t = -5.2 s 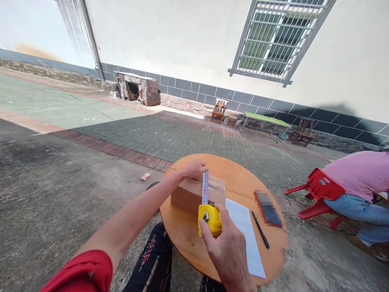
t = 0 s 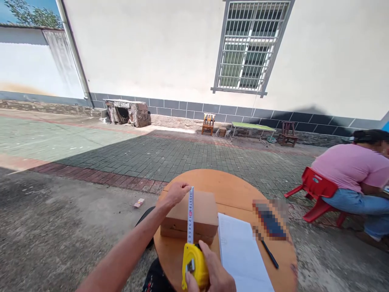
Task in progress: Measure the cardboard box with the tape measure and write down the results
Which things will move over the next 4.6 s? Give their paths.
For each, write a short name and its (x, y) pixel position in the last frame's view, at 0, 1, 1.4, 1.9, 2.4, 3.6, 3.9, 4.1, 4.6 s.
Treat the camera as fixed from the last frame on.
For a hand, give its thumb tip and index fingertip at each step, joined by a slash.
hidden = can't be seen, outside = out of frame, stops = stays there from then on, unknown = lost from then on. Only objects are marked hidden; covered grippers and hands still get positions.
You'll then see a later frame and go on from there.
yellow tape measure: (194, 266) (191, 250) (192, 250) (192, 250) (192, 248) outside outside outside (207, 219)
left hand: (193, 187)/(191, 190) (193, 190)/(191, 188) (193, 191)/(190, 189) (192, 191)/(190, 189) (193, 189)/(191, 186) (188, 287)/(189, 286) outside outside outside

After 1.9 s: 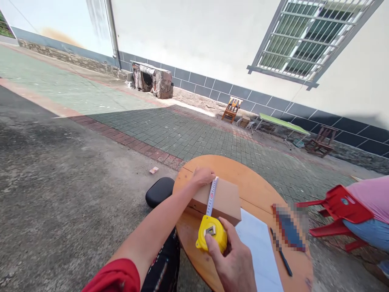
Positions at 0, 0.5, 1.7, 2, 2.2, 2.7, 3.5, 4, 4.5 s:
yellow tape measure: (211, 234) (211, 232) outside outside outside (237, 214) (217, 191) stops
black pen: (281, 253) (281, 253) (281, 253) (281, 253) (281, 253) (281, 253) (281, 253) (285, 248) outside
left hand: (217, 178)/(214, 175) (218, 176)/(215, 173) (212, 272)/(210, 268) (217, 280)/(213, 276) (210, 280)/outside (175, 284)/(178, 279) unknown
right hand: (210, 233)/(217, 220) (212, 232)/(218, 218) outside/(235, 288) outside outside (240, 227)/(244, 213) (267, 243)/(262, 235) (292, 261)/(288, 259) outside

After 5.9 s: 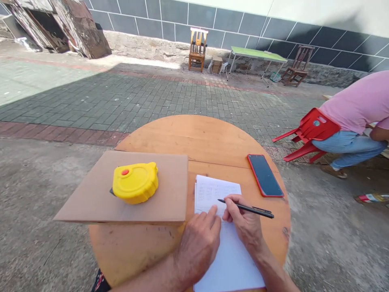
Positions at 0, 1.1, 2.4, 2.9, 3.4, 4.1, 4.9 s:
left hand: (214, 226)/(220, 225) (215, 225)/(220, 219) (215, 224)/(221, 219) (214, 225)/(220, 222) (215, 225)/(220, 222) (215, 225)/(220, 223) (215, 225)/(221, 218)

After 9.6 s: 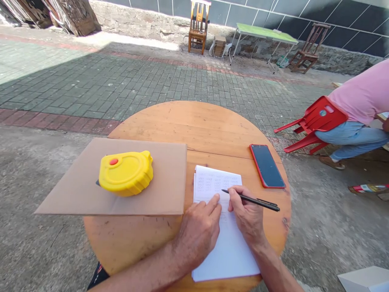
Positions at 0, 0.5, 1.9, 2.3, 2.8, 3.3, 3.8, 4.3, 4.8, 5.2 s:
yellow tape measure: (126, 173) (126, 173) (126, 173) (126, 173) (126, 173) (126, 173) (126, 173) (126, 173) (126, 173) (125, 165)
left hand: (214, 216)/(221, 210) (215, 216)/(221, 210) (214, 216)/(220, 211) (214, 216)/(220, 213) (214, 217)/(220, 213) (214, 217)/(221, 213) (216, 222)/(222, 213) (161, 291)/(176, 275) (32, 244)/(41, 213) (60, 181)/(76, 163)
right hand: (231, 189)/(228, 193) (230, 189)/(227, 194) (229, 190)/(226, 196) (237, 187)/(235, 183) (247, 198)/(238, 181) (256, 204)/(243, 188) (257, 205)/(242, 190) (255, 204)/(245, 195) (190, 206)/(193, 180) (108, 182)/(126, 146)

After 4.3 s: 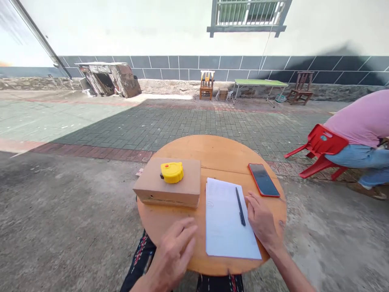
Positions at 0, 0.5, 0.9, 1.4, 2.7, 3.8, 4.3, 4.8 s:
yellow tape measure: (172, 172) (172, 172) (171, 168) (223, 204) (230, 291) outside (233, 289) (235, 245)
brown cardboard box: (168, 183) (168, 183) (169, 181) (172, 207) (164, 202) stops
left hand: (188, 238)/(196, 230) (134, 200)/(133, 190) (143, 175)/(143, 170) (134, 224)/(134, 209) (148, 263)/(153, 244) outside (151, 256)/(149, 262) (112, 211)/(121, 210)
right hand: (250, 203)/(243, 198) (203, 184)/(204, 175) (164, 176)/(171, 159) (233, 200)/(223, 190) outside/(221, 268) unknown

